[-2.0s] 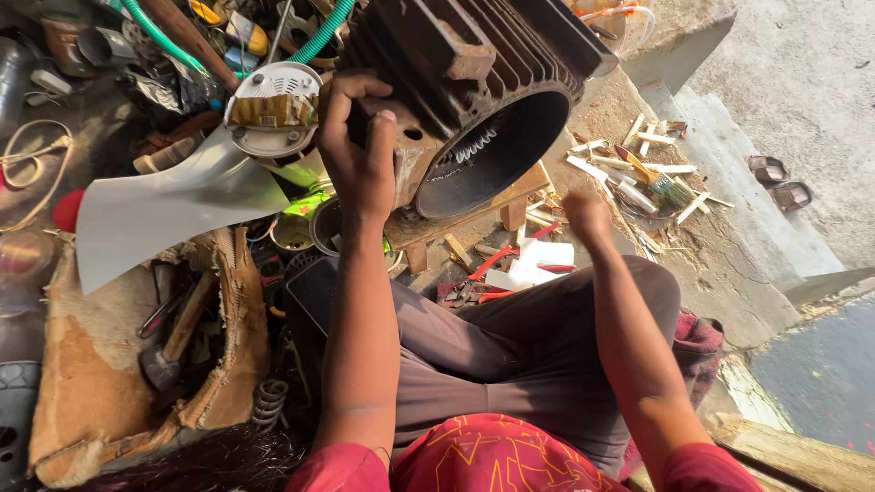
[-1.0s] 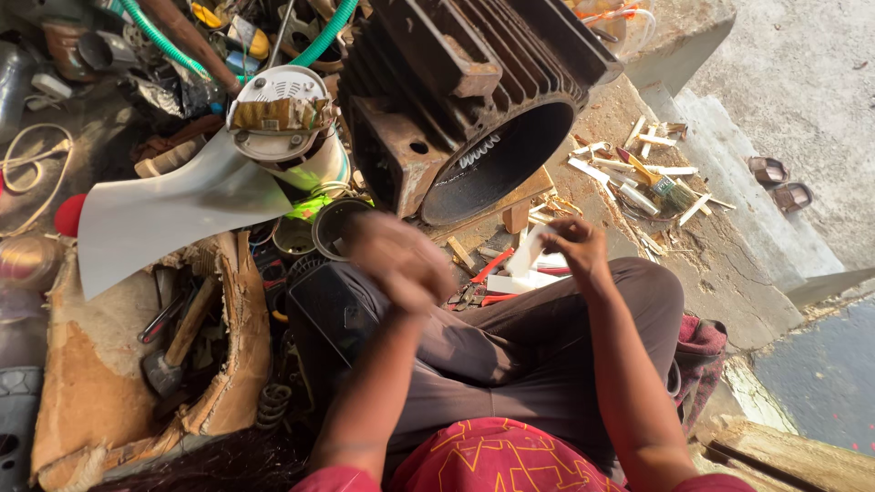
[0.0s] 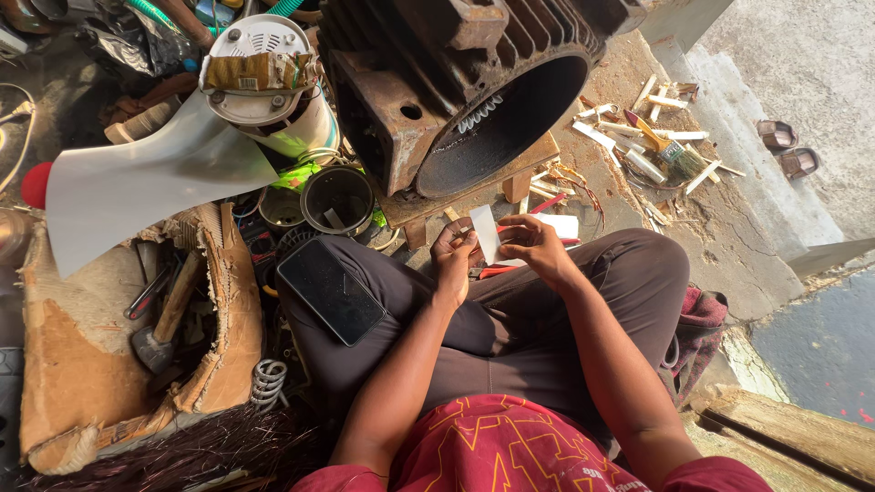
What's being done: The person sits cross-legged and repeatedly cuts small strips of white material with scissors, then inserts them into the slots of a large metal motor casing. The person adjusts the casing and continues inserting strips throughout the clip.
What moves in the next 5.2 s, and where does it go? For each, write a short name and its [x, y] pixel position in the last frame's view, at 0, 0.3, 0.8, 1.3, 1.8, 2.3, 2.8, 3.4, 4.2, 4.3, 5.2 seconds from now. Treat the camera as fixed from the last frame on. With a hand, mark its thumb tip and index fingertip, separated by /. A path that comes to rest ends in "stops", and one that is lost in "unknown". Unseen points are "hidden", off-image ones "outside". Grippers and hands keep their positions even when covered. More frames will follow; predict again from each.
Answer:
small white strip: [485, 234] [486, 234] [490, 230] [482, 221] [475, 223] [484, 224] [503, 220] [499, 202] [502, 203] [502, 203] [511, 218]
pink-handled scissors: hidden hidden hidden hidden hidden hidden [725, 265] [530, 290] stops
left hand: [474, 234]/[472, 223] [474, 231]/[473, 222] [466, 226]/[472, 223] [480, 236]/[477, 218] [481, 245]/[478, 224] [486, 243]/[480, 223] [505, 249]/[498, 221] [510, 235]/[494, 202] [511, 238]/[498, 204] [511, 238]/[498, 203] [518, 251]/[506, 213]
right hand: [502, 247]/[501, 222] [503, 247]/[502, 223] [505, 240]/[504, 228] [514, 223]/[513, 210] [709, 280]/[708, 274] [654, 315]/[682, 315] [704, 285]/[732, 268] [514, 337]/[515, 272] stops

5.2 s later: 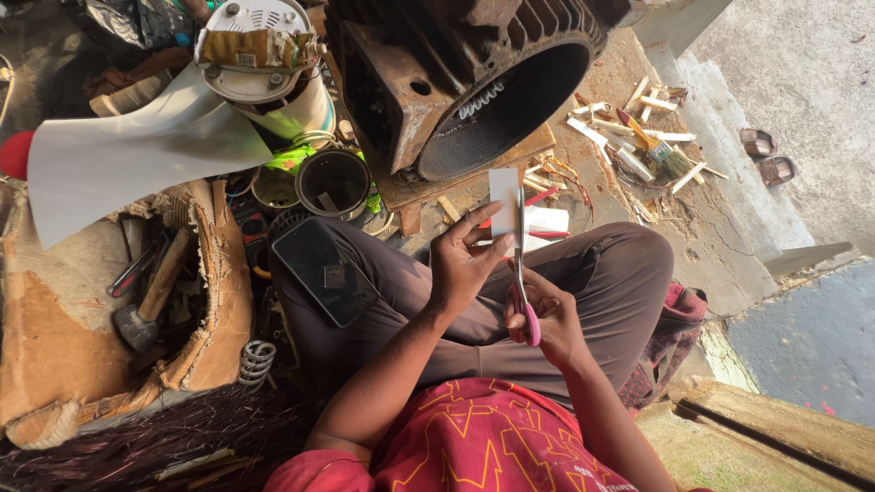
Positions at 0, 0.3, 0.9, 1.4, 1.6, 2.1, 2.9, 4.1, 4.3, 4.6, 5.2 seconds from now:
small white strip: [505, 206] [505, 211] [492, 217] [491, 220] [484, 229] [486, 218] [497, 258] [485, 256] stops
pink-handled scissors: [522, 277] [526, 273] [714, 256] hidden hidden hidden [657, 338] stops
left hand: [510, 240]/[499, 203] [512, 243]/[501, 206] [473, 218]/[488, 199] [471, 216]/[495, 194] [491, 225]/[485, 193] [463, 206]/[484, 189] [484, 236]/[487, 233] [482, 229]/[482, 223] [485, 233]/[483, 225] stops
right hand: [506, 322]/[509, 262] [506, 315]/[515, 260] [677, 274]/[720, 256] [638, 304]/[663, 306] [640, 309]/[660, 309] [679, 267]/[685, 253] [499, 242]/[497, 236] [491, 237]/[491, 228] stops

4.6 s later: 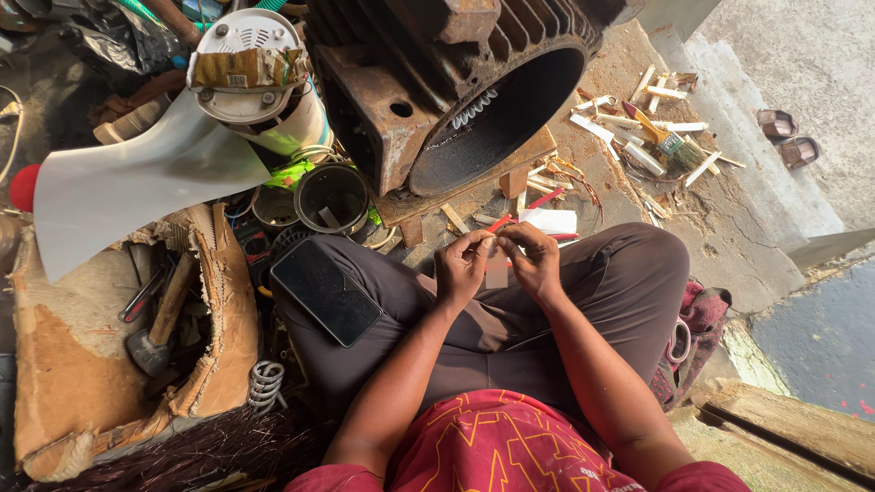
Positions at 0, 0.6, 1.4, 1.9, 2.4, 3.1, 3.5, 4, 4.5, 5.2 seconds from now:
small white strip: [496, 265] [496, 265] [492, 256] [496, 254] [494, 252] [504, 251] [495, 256] [494, 248] [485, 228] [505, 230]
left hand: [489, 239]/[493, 233] [491, 241]/[491, 237] [482, 238]/[485, 234] [488, 243]/[487, 234] [487, 243]/[483, 234] [490, 236]/[492, 230] [492, 240]/[492, 238] [487, 239]/[484, 236] [458, 230]/[459, 227] [488, 242]/[486, 234]
right hand: [500, 241]/[500, 238] [500, 243]/[499, 239] [500, 235]/[498, 233] [497, 243]/[495, 235] [498, 243]/[497, 235] [512, 230]/[509, 228] [498, 238]/[501, 238] [503, 236]/[509, 233] [501, 232]/[502, 223] [527, 216]/[525, 207]

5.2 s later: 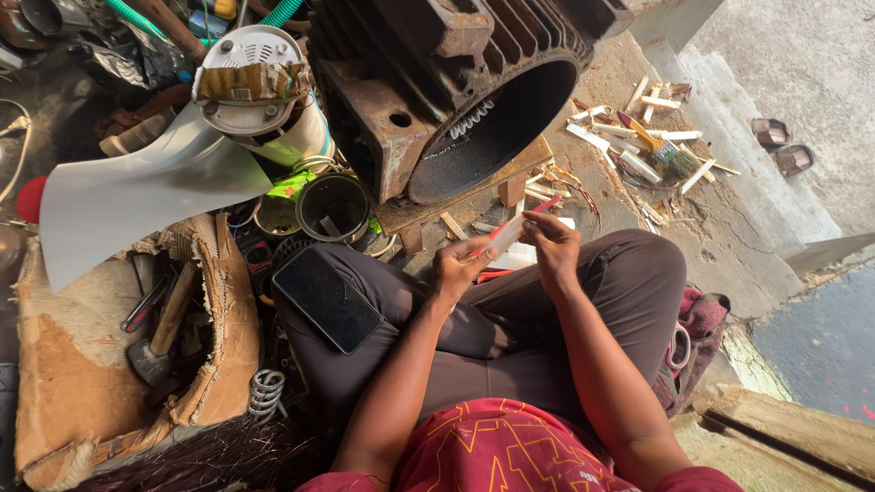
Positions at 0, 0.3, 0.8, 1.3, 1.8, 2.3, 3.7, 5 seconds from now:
small white strip: [505, 238] [488, 264] [494, 268] [487, 268] [497, 270] [497, 269] [490, 266] [493, 264]
right hand: [526, 224]/[524, 215] [500, 241]/[497, 235] [501, 249]/[497, 243] [497, 246]/[495, 239] [501, 249]/[500, 243] [500, 248]/[496, 236] [499, 247]/[498, 245] [496, 252]/[496, 249]

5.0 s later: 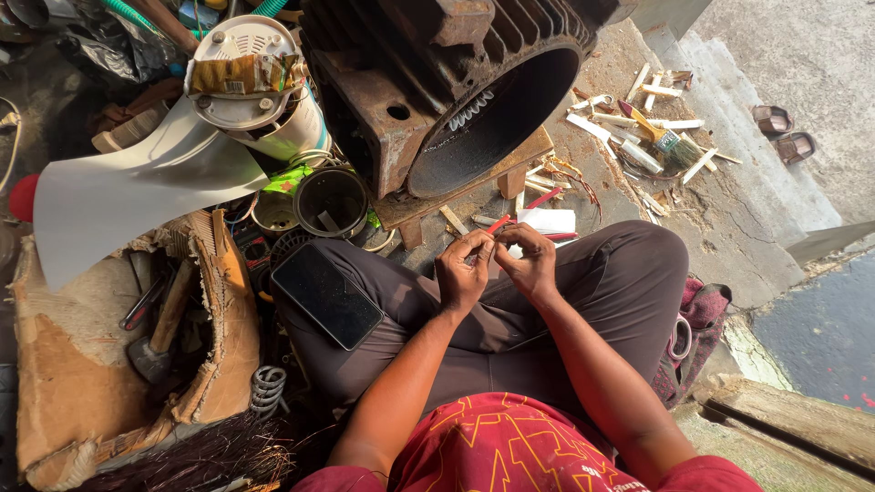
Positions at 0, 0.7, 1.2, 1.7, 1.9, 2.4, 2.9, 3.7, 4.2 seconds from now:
left hand: [490, 240]/[489, 238] [491, 240]/[486, 240] [469, 235]/[471, 234] [477, 241]/[476, 234] [483, 240]/[481, 231] [482, 246]/[481, 236] [482, 239]/[482, 230] [490, 238]/[488, 233] [479, 238]/[478, 234]
right hand: [497, 245]/[497, 242] [499, 242]/[497, 239] [492, 238]/[491, 230] [490, 240]/[492, 236] [492, 241]/[491, 236] [495, 243]/[492, 239] [510, 231]/[510, 230] [498, 241]/[499, 236] [494, 238]/[495, 231]

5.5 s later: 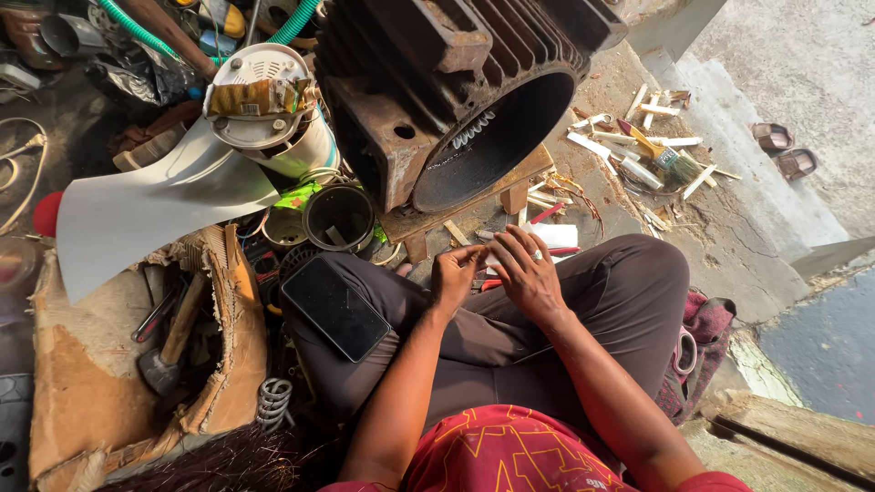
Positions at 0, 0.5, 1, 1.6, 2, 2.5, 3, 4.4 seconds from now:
small white strip: [485, 257] [487, 266] [494, 270] [482, 277] [478, 276] [442, 241] hidden hidden
left hand: [488, 253]/[489, 252] [481, 258]/[474, 257] [480, 279]/[480, 266] [470, 284]/[470, 273] [461, 275]/[458, 278] [455, 238]/[437, 239] [494, 79]/[464, 17] [452, 120]/[410, 75]
right hand: [495, 268]/[495, 242] [497, 277]/[494, 250] [496, 287]/[502, 258] [482, 295]/[480, 262] [474, 295]/[475, 260] [454, 252]/[453, 227] [460, 160]/[470, 150] [455, 170]/[465, 156]

